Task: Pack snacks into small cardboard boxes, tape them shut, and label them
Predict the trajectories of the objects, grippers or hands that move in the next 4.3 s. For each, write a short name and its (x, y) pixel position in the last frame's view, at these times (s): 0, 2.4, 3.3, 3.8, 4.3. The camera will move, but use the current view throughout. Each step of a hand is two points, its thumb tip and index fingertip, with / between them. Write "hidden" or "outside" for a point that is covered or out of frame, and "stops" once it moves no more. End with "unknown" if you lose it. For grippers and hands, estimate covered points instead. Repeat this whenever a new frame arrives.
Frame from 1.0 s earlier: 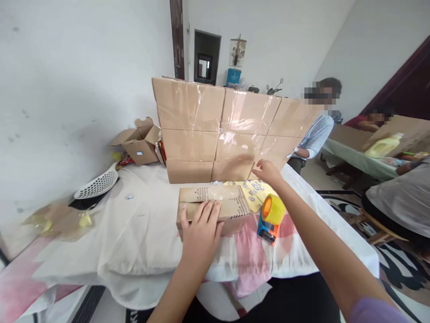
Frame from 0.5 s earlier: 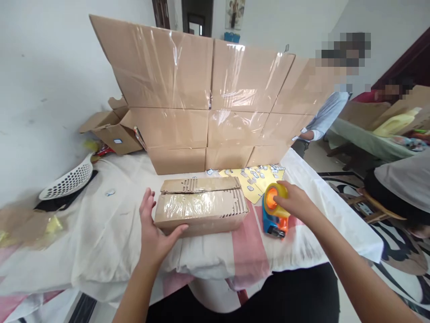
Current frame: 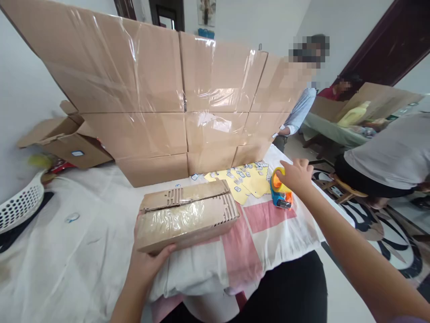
small taped cardboard box: (186, 215) (169, 220) (160, 219) hidden hidden
small white and blue label sticker: hidden (246, 189) (229, 208) (223, 201) (226, 201)
left hand: (172, 236)/(156, 219) (162, 238)/(154, 224) (159, 238)/(146, 227) unknown
right hand: (275, 170)/(277, 163) (251, 192)/(249, 195) (233, 215)/(229, 210) (231, 222)/(222, 202) (232, 217)/(230, 197)

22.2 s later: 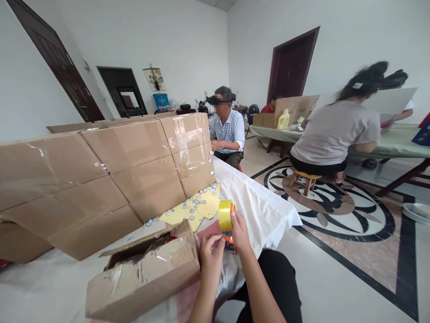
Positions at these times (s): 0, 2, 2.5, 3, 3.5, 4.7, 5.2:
orange and blue dispenser with yellow tape roll: (227, 224) (272, 241) (226, 218) stops
strip of clear tape: hidden outside outside outside outside (150, 259) (137, 260)
left hand: (223, 237)/(223, 236) outside outside outside unknown
right hand: (233, 212)/(227, 220) (295, 222)/(269, 234) (222, 210)/(223, 203) outside (202, 295)/(206, 293) (188, 242)/(193, 245) (160, 230)/(172, 230)

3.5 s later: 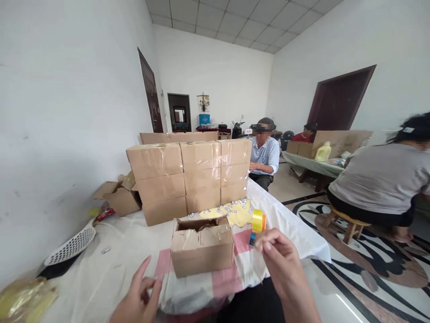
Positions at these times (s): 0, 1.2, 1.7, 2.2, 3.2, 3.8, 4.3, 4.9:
strip of clear tape: (208, 262) (210, 231) (202, 228) (191, 226) (193, 228) (198, 227) stops
right hand: (261, 241)/(261, 244) (237, 227)/(238, 231) (224, 212)/(227, 216) (199, 217)/(203, 217) (195, 220)/(197, 223) (201, 218)/(199, 220) stops

